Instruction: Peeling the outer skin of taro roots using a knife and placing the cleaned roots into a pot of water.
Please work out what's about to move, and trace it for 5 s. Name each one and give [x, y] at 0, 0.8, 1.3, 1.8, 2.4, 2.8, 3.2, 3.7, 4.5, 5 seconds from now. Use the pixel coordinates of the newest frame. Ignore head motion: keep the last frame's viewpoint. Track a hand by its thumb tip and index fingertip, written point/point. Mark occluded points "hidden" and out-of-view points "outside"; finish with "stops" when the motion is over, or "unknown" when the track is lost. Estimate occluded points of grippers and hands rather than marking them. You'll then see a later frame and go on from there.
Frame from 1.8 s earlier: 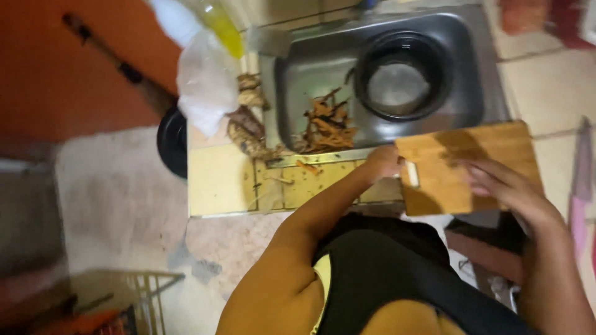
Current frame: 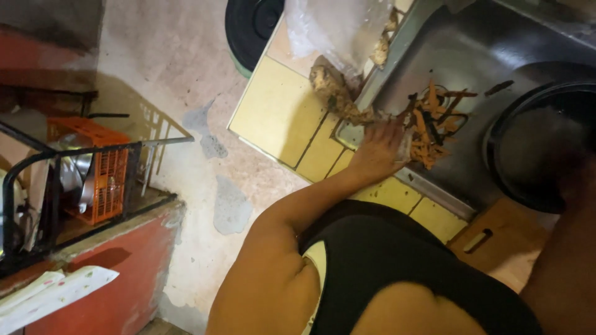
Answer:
large tapered taro root: [335, 93] [335, 93] [335, 93] [335, 93] [335, 93] [335, 93] [335, 93] [335, 93] [346, 97] [352, 87]
left hand: [410, 160]/[403, 125] [454, 139]/[455, 126] [473, 123]/[475, 117] [452, 122]/[449, 117] [495, 94]/[486, 93] [438, 146]/[443, 127] [422, 146]/[439, 116] [360, 117]/[359, 97] [352, 114]/[339, 95] [454, 142]/[457, 131]
right hand: [551, 174]/[560, 138] [553, 117]/[529, 122] [509, 126]/[477, 128] [452, 129]/[451, 120] [445, 142]/[449, 129] [455, 180]/[462, 166] [581, 284]/outside [500, 231]/[508, 224] [438, 162]/[443, 147] [502, 144]/[486, 145]

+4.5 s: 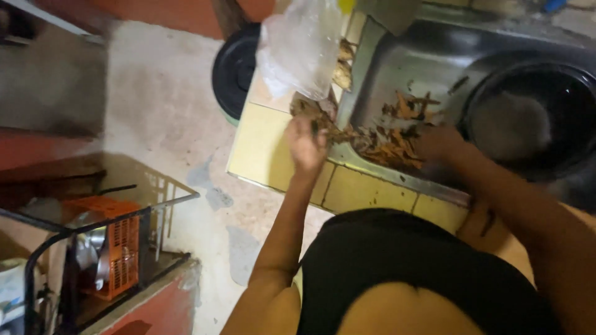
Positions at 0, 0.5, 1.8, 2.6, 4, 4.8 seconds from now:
large tapered taro root: [314, 117] [318, 108] [380, 117] [417, 118] [402, 101] [393, 99]
black handheld peeler: hidden [417, 149] [422, 137] [443, 134] [438, 89] [394, 142]
left hand: [324, 131]/[308, 117] [418, 133]/[418, 123] [384, 109]/[386, 102] [434, 128]/[437, 118] [405, 64]/[416, 69] [389, 62]/[377, 68]
right hand: [416, 157]/[417, 144] [457, 124]/[445, 128] [461, 151]/[454, 133] [457, 163]/[457, 160] [428, 107]/[434, 107] [389, 158]/[395, 156]

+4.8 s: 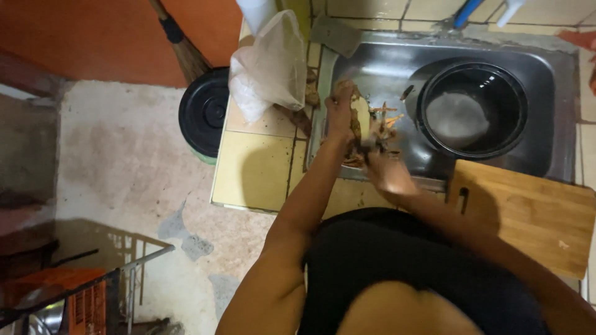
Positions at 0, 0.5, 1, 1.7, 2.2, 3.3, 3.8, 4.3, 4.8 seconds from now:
black handheld peeler: [366, 152] [364, 129] [369, 117] [354, 174] [369, 124] [381, 102] [381, 109] [381, 116] [381, 130]
left hand: [348, 84]/[337, 92] [352, 79]/[359, 89] [350, 85]/[359, 93] [348, 86]/[356, 100] [370, 98]/[364, 106] [360, 95]/[377, 105] [353, 98]/[369, 106] [348, 104]/[360, 107] [345, 105]/[370, 109]
right hand: [365, 167]/[370, 165] [364, 157]/[364, 147] [368, 156]/[369, 147] [361, 174]/[366, 174] [361, 142]/[371, 147] [375, 122]/[379, 121] [376, 132]/[379, 132] [380, 133]/[385, 138] [385, 145]/[382, 143]

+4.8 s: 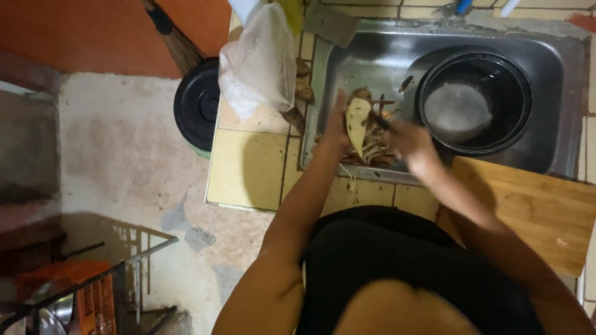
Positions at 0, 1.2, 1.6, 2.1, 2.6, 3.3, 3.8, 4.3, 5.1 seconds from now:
large tapered taro root: [358, 121] [361, 124] [353, 122] [347, 114] [348, 116] [360, 117] [360, 119] [363, 120] [356, 116]
black handheld peeler: [383, 123] [381, 109] [379, 148] [371, 156] [369, 154] [379, 105] [377, 111] [368, 119] [378, 125]
left hand: [344, 98]/[370, 101] [356, 96]/[372, 107] [350, 103]/[367, 110] [343, 94]/[365, 107] [356, 87]/[359, 96] [353, 93]/[368, 105] [353, 99]/[369, 103] [357, 98]/[368, 109] [347, 101]/[364, 99]
right hand: [387, 139]/[384, 137] [379, 127]/[384, 123] [373, 151]/[380, 158] [372, 156]/[371, 153] [375, 154]/[373, 153] [374, 121]/[378, 127] [378, 127]/[378, 128] [365, 144]/[369, 140] [374, 145]/[373, 153]

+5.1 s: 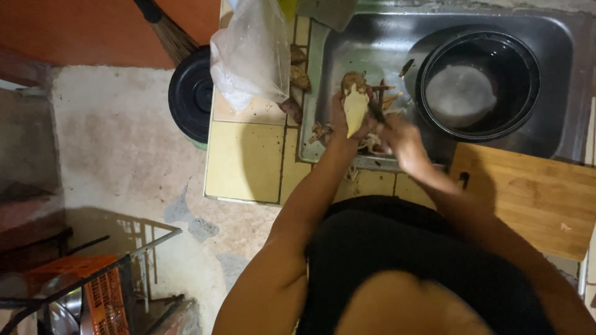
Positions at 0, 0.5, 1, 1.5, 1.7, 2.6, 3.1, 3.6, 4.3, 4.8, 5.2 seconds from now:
large tapered taro root: [355, 104] [370, 125] [370, 99] [346, 89] [338, 90] [349, 87] [352, 88] [352, 87] [352, 89] [353, 95] [364, 101]
black handheld peeler: [377, 114] [389, 81] [376, 90] [363, 98] [352, 144] [363, 128] [363, 138] [359, 135] [379, 127] [362, 121] [372, 89]
left hand: [345, 88]/[363, 86] [376, 100]/[382, 107] [367, 107]/[358, 92] [333, 77]/[365, 86] [330, 80]/[354, 95] [352, 68]/[351, 86] [354, 70]/[347, 83] [348, 72]/[351, 85] [345, 77]/[360, 91] [350, 75]/[354, 86] [360, 77]/[366, 89]
right hand: [374, 135]/[373, 143] [383, 99]/[386, 104] [383, 91]/[378, 93] [357, 117]/[368, 117] [357, 158]/[357, 150] [360, 147]/[367, 145] [362, 154]/[371, 151] [366, 153]/[368, 151] [375, 140]/[380, 143] [362, 138]/[368, 138] [374, 104]/[378, 108]

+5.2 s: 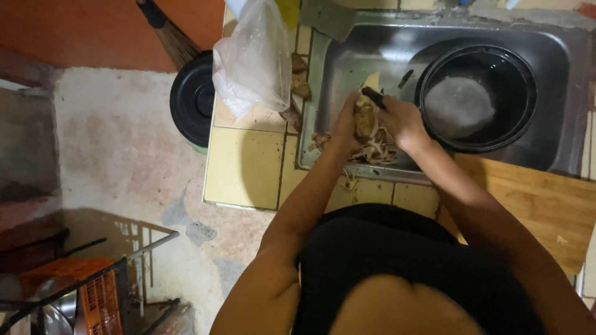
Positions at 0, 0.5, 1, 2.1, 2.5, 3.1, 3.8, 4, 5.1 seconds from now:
large tapered taro root: [366, 110] [368, 111] [366, 114] [361, 108] [364, 110] [352, 110] [366, 111] [362, 103] [361, 110]
black handheld peeler: [374, 98] [382, 99] [377, 106] [375, 120] [384, 116] [363, 162] [385, 99] [365, 126] [361, 155]
left hand: [363, 86]/[368, 97] [363, 86]/[372, 96] [366, 90]/[360, 101] [355, 84]/[361, 96] [357, 84]/[363, 98] [355, 92]/[349, 100] [367, 89]/[365, 94] [359, 86]/[354, 91] [366, 88]/[358, 96]
right hand: [376, 112]/[379, 116] [381, 113]/[387, 115] [373, 126]/[378, 119] [367, 140]/[373, 141] [386, 129]/[389, 135] [362, 167]/[367, 171] [380, 118]/[387, 115] [369, 145]/[373, 147] [367, 166]/[371, 165]

